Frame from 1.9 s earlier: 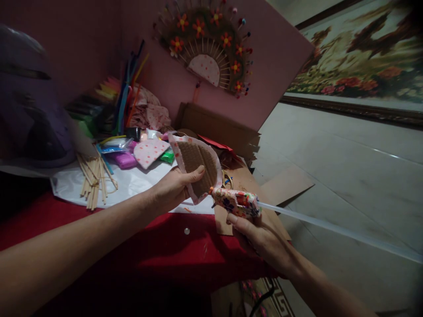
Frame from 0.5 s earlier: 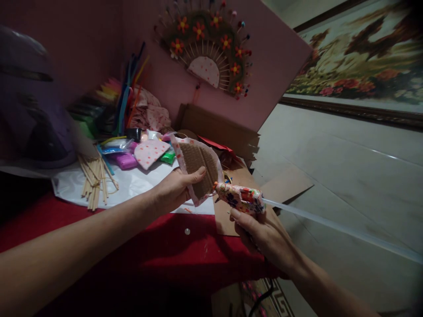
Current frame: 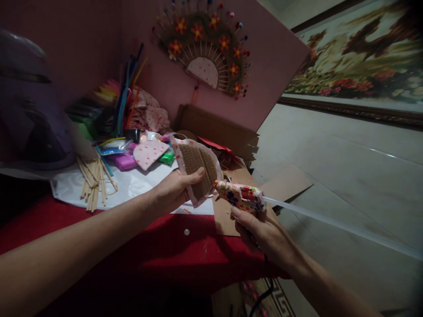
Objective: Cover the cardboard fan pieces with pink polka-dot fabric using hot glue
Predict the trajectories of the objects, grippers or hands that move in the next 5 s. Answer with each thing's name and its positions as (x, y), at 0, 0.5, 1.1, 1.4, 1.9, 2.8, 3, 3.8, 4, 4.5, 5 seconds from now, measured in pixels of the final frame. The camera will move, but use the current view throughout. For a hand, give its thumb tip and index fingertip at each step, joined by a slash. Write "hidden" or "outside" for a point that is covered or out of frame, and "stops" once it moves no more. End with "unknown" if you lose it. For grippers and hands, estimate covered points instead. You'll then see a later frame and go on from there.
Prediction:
cardboard semicircle with pink polka-dot fabric edge: (198, 170) (198, 170) (199, 174) (200, 174) (202, 177) (202, 181) (203, 181) (207, 184) (207, 187) (206, 188) (198, 178)
floral hot glue gun: (243, 196) (243, 193) (245, 191) (247, 190) (249, 189) (249, 187) (248, 189) (251, 188) (251, 188) (274, 181) (244, 189)
left hand: (207, 170)/(212, 168) (207, 171)/(214, 170) (210, 173)/(215, 171) (211, 175)/(217, 174) (212, 179)/(217, 178) (211, 179)/(216, 180) (212, 180)/(217, 181) (215, 183)/(219, 184) (215, 186)/(218, 186) (213, 186)/(216, 184) (205, 173)/(211, 173)
right hand: (233, 207)/(242, 227) (234, 205)/(243, 225) (236, 200)/(243, 218) (237, 200)/(249, 221) (239, 199)/(250, 220) (241, 196)/(247, 223) (240, 199)/(246, 223) (241, 197)/(248, 216) (241, 197)/(248, 218) (262, 187)/(249, 196) (245, 194)/(242, 186)

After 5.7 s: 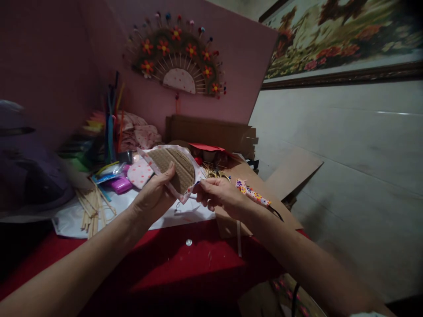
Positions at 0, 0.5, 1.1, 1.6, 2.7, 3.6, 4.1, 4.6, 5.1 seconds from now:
cardboard semicircle with pink polka-dot fabric edge: (173, 170) (173, 169) (170, 175) (172, 175) (181, 176) (181, 178) (178, 181) (179, 177) (181, 176)
left hand: (178, 164)/(185, 158) (172, 165)/(180, 157) (175, 171)/(183, 165) (176, 172)/(183, 164) (186, 174)/(193, 167) (187, 175)/(195, 171) (185, 177)/(190, 170) (185, 174)/(194, 168) (192, 178)/(194, 173)
right hand: (197, 180)/(195, 193) (193, 172)/(193, 191) (193, 173)/(192, 197) (199, 170)/(194, 195) (200, 174)/(203, 189) (202, 173)/(200, 196) (194, 180)/(196, 196) (209, 167)/(200, 189) (202, 172)/(199, 191)

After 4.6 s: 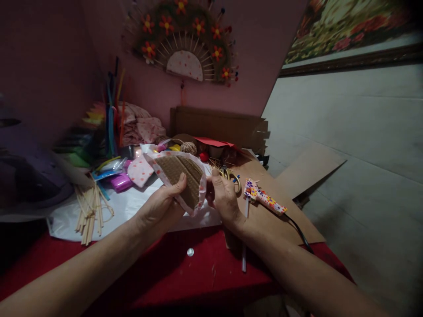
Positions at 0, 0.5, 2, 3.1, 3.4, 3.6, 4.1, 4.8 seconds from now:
left hand: (188, 174)/(198, 168) (195, 181)/(198, 175) (194, 177)/(196, 174) (199, 182)/(193, 188) (201, 183)/(197, 181) (201, 184)/(196, 189) (188, 172)/(190, 167) (193, 177)/(194, 174)
right hand: (216, 168)/(204, 192) (207, 174)/(203, 195) (208, 176)/(208, 190) (203, 184)/(204, 192) (202, 186)/(206, 193) (203, 190)/(205, 198) (210, 178)/(209, 186) (204, 179)/(207, 195)

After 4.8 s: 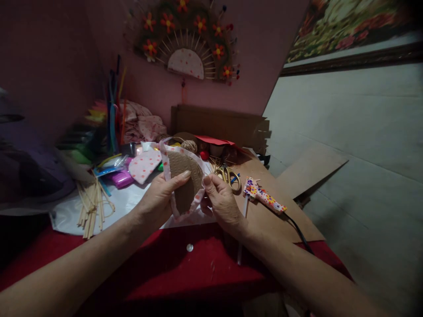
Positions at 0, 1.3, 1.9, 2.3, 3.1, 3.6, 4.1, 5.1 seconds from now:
cardboard semicircle with pink polka-dot fabric edge: (183, 179) (186, 179) (186, 177) (183, 179) (182, 183) (183, 187) (183, 192) (186, 191)
left hand: (193, 174)/(194, 170) (197, 177)/(199, 177) (199, 180)/(195, 183) (199, 182)/(195, 178) (199, 184)/(195, 176) (199, 185)/(194, 181) (200, 188)/(195, 180) (200, 184)/(196, 180)
right hand: (204, 176)/(206, 192) (208, 173)/(209, 183) (204, 184)/(205, 188) (204, 184)/(204, 186) (213, 171)/(211, 181) (201, 178)/(205, 191) (199, 184)/(206, 197) (210, 172)/(207, 186)

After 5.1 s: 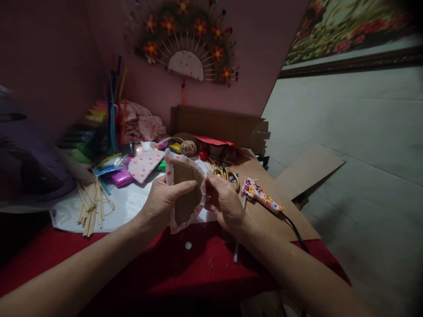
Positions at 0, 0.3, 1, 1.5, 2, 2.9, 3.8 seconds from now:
cardboard semicircle with pink polka-dot fabric edge: (185, 189) (185, 188) (185, 190) (184, 193) (186, 197) (187, 198) (178, 194)
left hand: (198, 182)/(195, 179) (200, 185)/(194, 181) (198, 183)/(196, 180) (198, 185)/(194, 182) (201, 187)/(198, 184) (201, 185)/(196, 183) (187, 176)/(183, 176)
right hand: (209, 171)/(205, 185) (203, 177)/(206, 183) (208, 175)/(206, 181) (202, 177)/(204, 190) (201, 181)/(207, 196) (205, 176)/(208, 193) (194, 181)/(200, 197)

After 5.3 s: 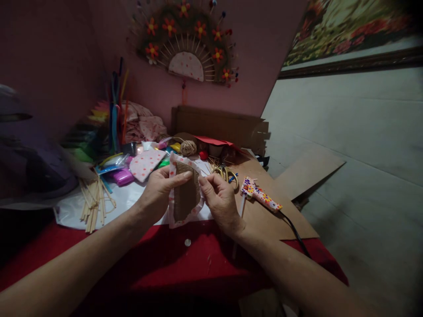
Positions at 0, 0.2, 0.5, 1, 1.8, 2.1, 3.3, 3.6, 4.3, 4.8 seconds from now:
cardboard semicircle with pink polka-dot fabric edge: (185, 190) (185, 190) (184, 197) (184, 199) (181, 197) (180, 196) (178, 200) (177, 197) (174, 197) (175, 191)
left hand: (194, 173)/(190, 172) (194, 176)/(193, 172) (199, 185)/(198, 181) (201, 189)/(199, 184) (196, 182)/(193, 177) (196, 181)/(193, 176) (197, 189)/(194, 181) (193, 180)/(188, 173) (192, 181)/(187, 176) (187, 173)/(182, 174)
right hand: (200, 180)/(203, 190) (209, 175)/(207, 190) (204, 176)/(205, 185) (203, 180)/(203, 185) (202, 185)/(203, 190) (200, 183)/(204, 195) (200, 193)/(202, 199) (206, 175)/(205, 189) (196, 183)/(191, 186) (264, 200)/(255, 189)

